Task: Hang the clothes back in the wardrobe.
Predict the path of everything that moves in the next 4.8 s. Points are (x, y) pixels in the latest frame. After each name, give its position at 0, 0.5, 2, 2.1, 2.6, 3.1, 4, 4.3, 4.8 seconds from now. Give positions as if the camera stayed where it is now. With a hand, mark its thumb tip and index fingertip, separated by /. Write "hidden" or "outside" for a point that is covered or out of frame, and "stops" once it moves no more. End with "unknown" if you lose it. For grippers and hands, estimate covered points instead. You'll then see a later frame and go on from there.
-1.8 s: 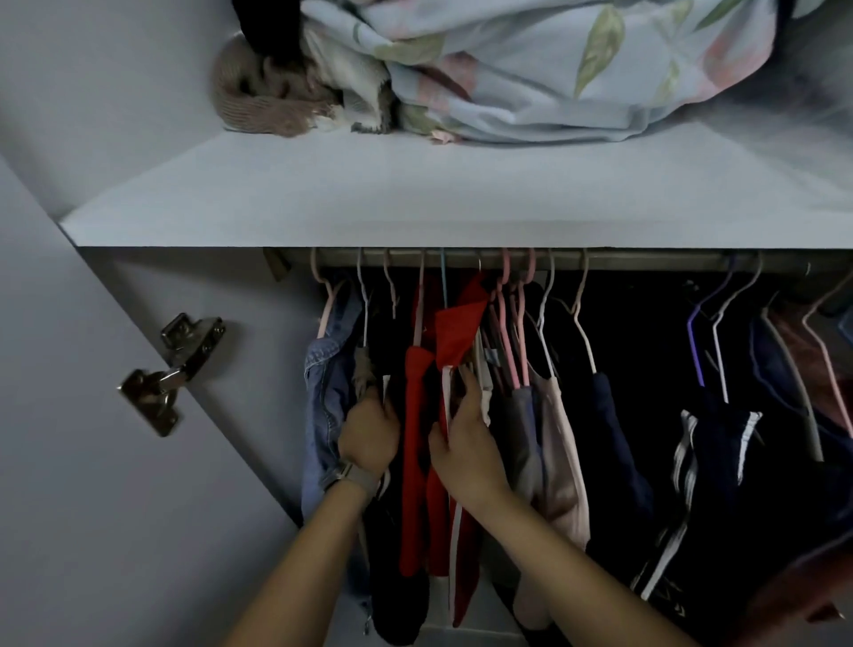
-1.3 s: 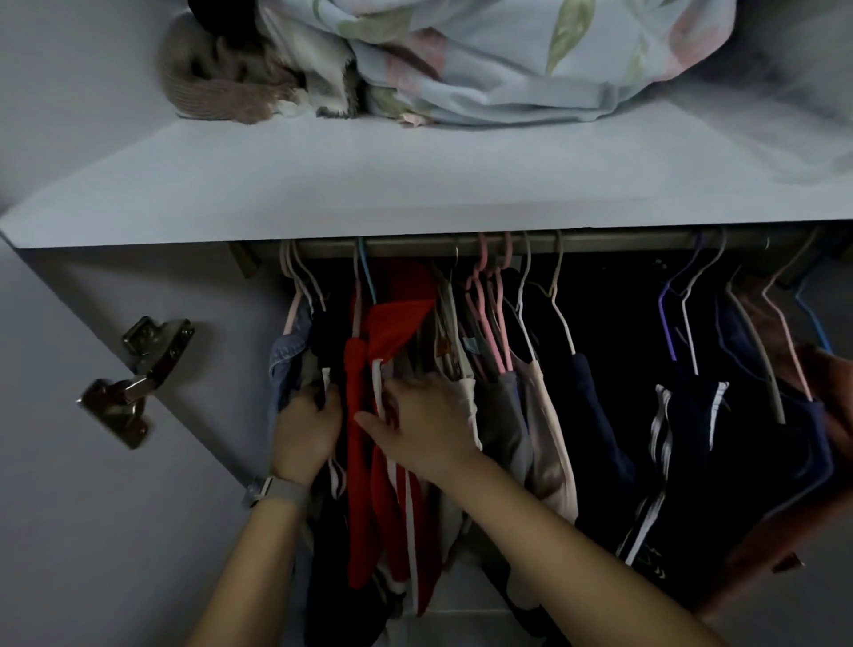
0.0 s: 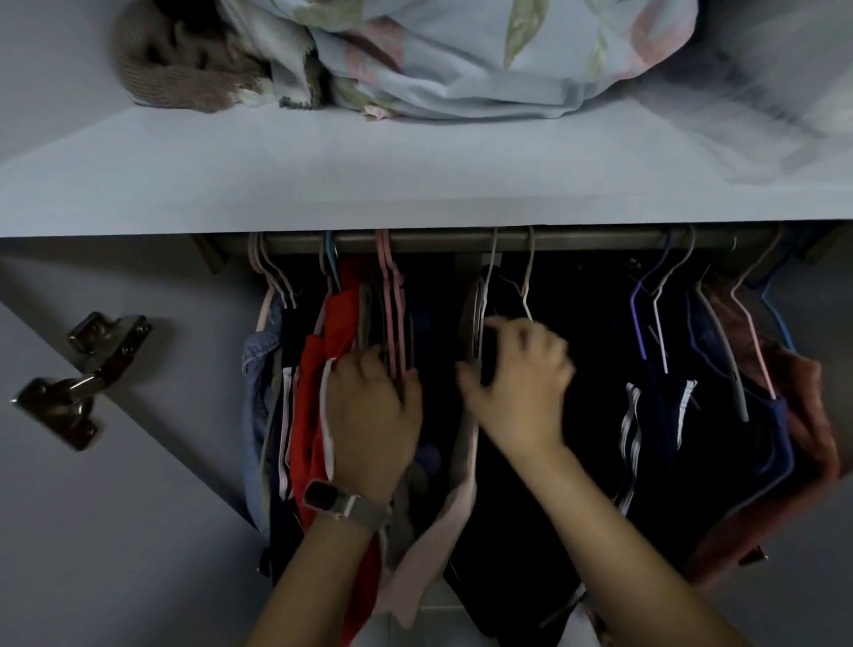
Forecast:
grey tops on pink hangers: (400, 447) (381, 428) stops
pale pink camisole: (446, 514) (439, 473) (396, 442) stops
dark navy garment on hanger: (520, 494) (492, 485) (431, 450) stops
black track jackets with white stripes: (646, 454) (646, 454) (732, 456) (717, 468) (615, 525) stops
left hand: (408, 369)/(381, 356) (441, 426)/(439, 432) (696, 390)/(687, 354) (651, 394)/(650, 367) outside unknown
right hand: (458, 365)/(489, 318) (479, 375)/(479, 357) (721, 389)/(708, 351) (735, 417)/(725, 375) outside unknown

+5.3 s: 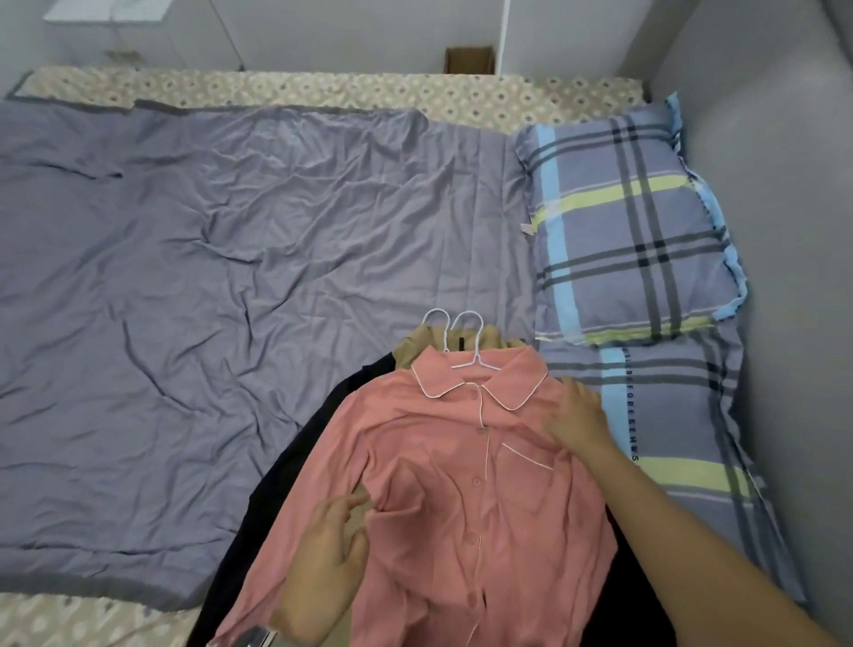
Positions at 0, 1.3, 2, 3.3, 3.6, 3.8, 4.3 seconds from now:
pink pajama shirt on hanger: (460, 500) outside hidden hidden hidden hidden hidden
left hand: (362, 529)/(376, 499) outside/(245, 646) unknown
right hand: (542, 416)/(564, 387) outside unknown

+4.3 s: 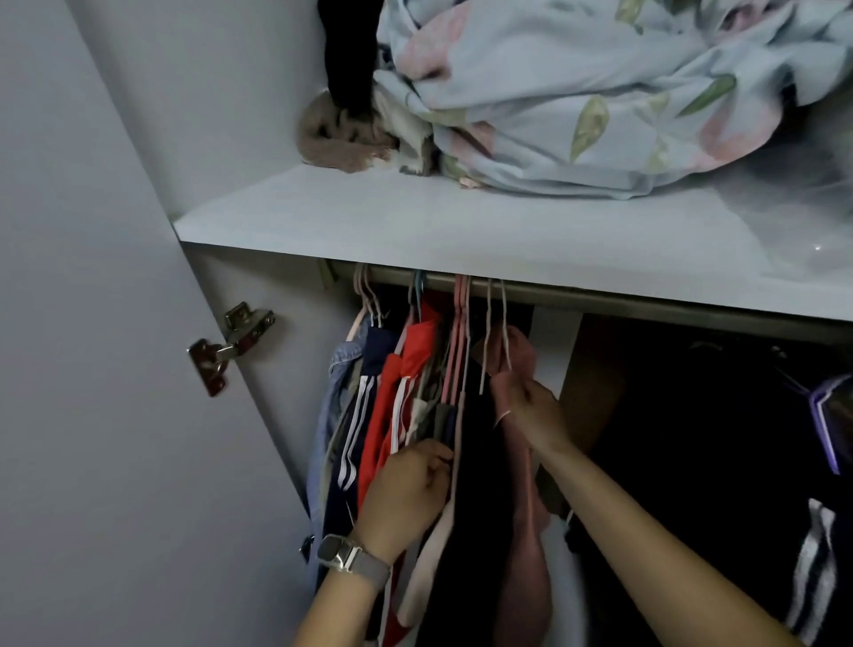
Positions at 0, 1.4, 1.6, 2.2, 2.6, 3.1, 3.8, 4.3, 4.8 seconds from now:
pink pajama shirt on hanger: (520, 500) (509, 619) stops

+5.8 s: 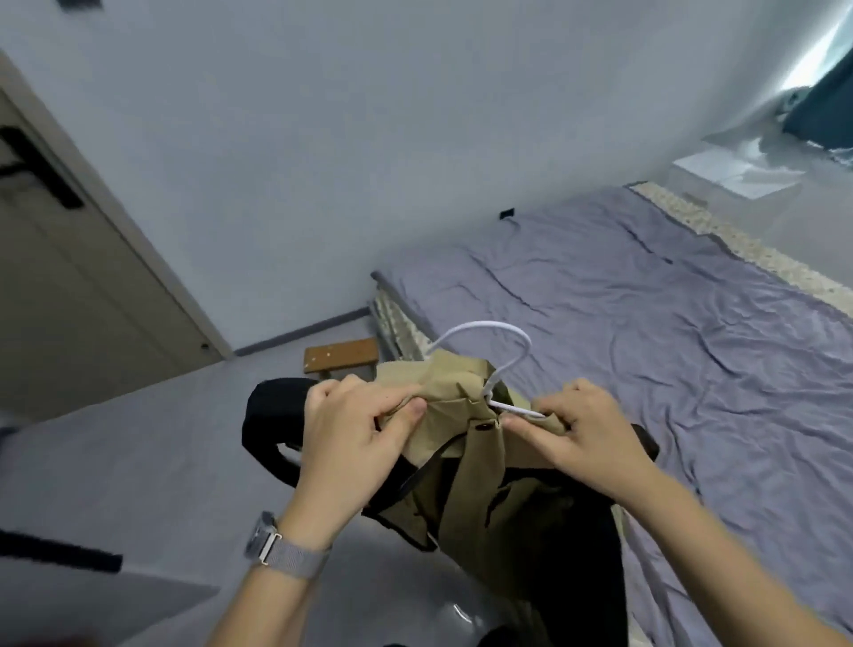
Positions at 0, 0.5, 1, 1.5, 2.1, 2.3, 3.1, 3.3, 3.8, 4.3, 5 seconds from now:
khaki and black jacket on hanger: (480, 494) (373, 457) (365, 490) (337, 524) outside outside outside outside outside outside outside
left hand: (419, 393)/(440, 405) (179, 439)/(137, 428) (305, 545)/(288, 510) (108, 631)/(102, 606) outside outside unknown
right hand: (500, 415)/(554, 440) (383, 359)/(462, 354) (286, 376)/(323, 408) (185, 465)/(301, 411) outside outside outside outside unknown

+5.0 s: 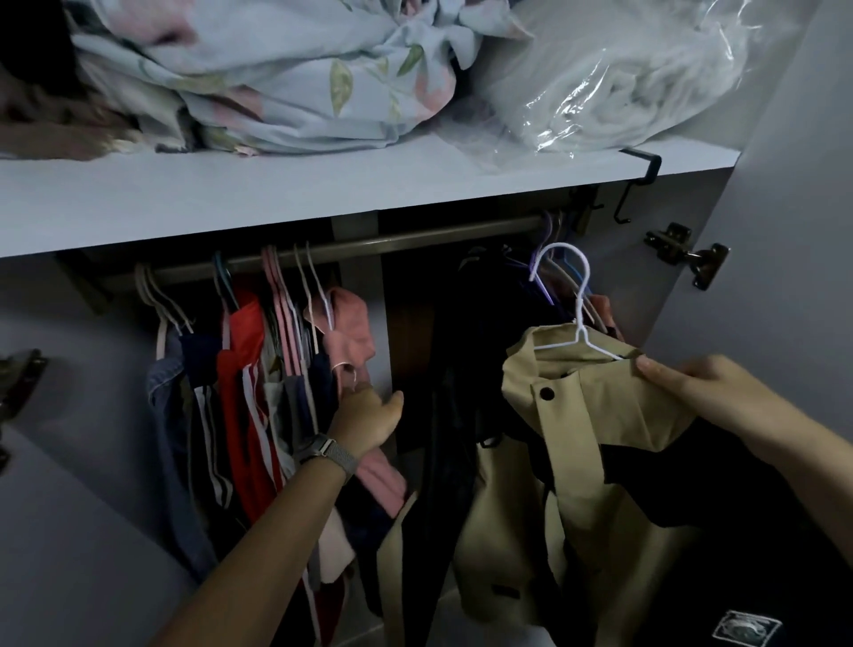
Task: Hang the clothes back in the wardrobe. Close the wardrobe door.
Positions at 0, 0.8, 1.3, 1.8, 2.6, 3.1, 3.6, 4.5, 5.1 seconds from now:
pink pajama shirt on hanger: (357, 387) (376, 464) stops
khaki and black jacket on hanger: (586, 500) (448, 405) (411, 418) (418, 415) (423, 430) stops
right wardrobe door with black handle: (793, 267) (793, 267) (793, 267) (793, 267) (793, 267) (793, 267) (793, 267) (749, 298) (651, 264)
left hand: (406, 388)/(377, 408) (363, 384)/(371, 376) (338, 373)/(348, 366) (340, 389)/(350, 382) (408, 407)/(422, 396) (579, 466)/(578, 450) outside outside outside
right hand: (631, 354)/(668, 411) (399, 283)/(409, 316) (380, 325)/(384, 341) (384, 336)/(389, 338) (485, 413)/(470, 410) (669, 493)/(646, 482) outside outside (569, 385)/(589, 386)

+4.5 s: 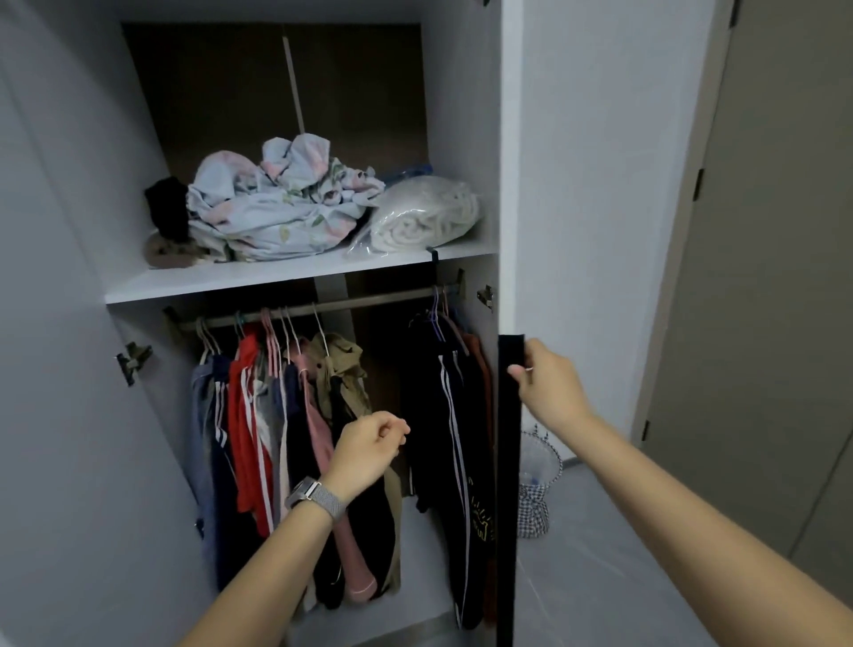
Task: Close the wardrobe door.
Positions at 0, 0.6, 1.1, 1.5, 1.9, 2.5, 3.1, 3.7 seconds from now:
right wardrobe door with black handle: (508, 320) (424, 300) (417, 282) (401, 263) (356, 285) (381, 283) (414, 254) (421, 249)
left white wardrobe door: (67, 387) (67, 387) (67, 387) (67, 387) outside (23, 345) (198, 279) (206, 273)
left hand: (400, 423)/(412, 434) (267, 413)/(276, 418) (282, 416)/(291, 417) (158, 394)/(168, 389) outside (21, 434)/(41, 430) (260, 367)/(281, 323) (293, 371)/(301, 332)
right hand: (514, 367)/(521, 361) (341, 335)/(355, 339) (325, 319)/(341, 321) (330, 313)/(344, 315) (170, 368)/(185, 384) (312, 316)/(316, 300) (388, 317)/(383, 288) (406, 316)/(384, 288)

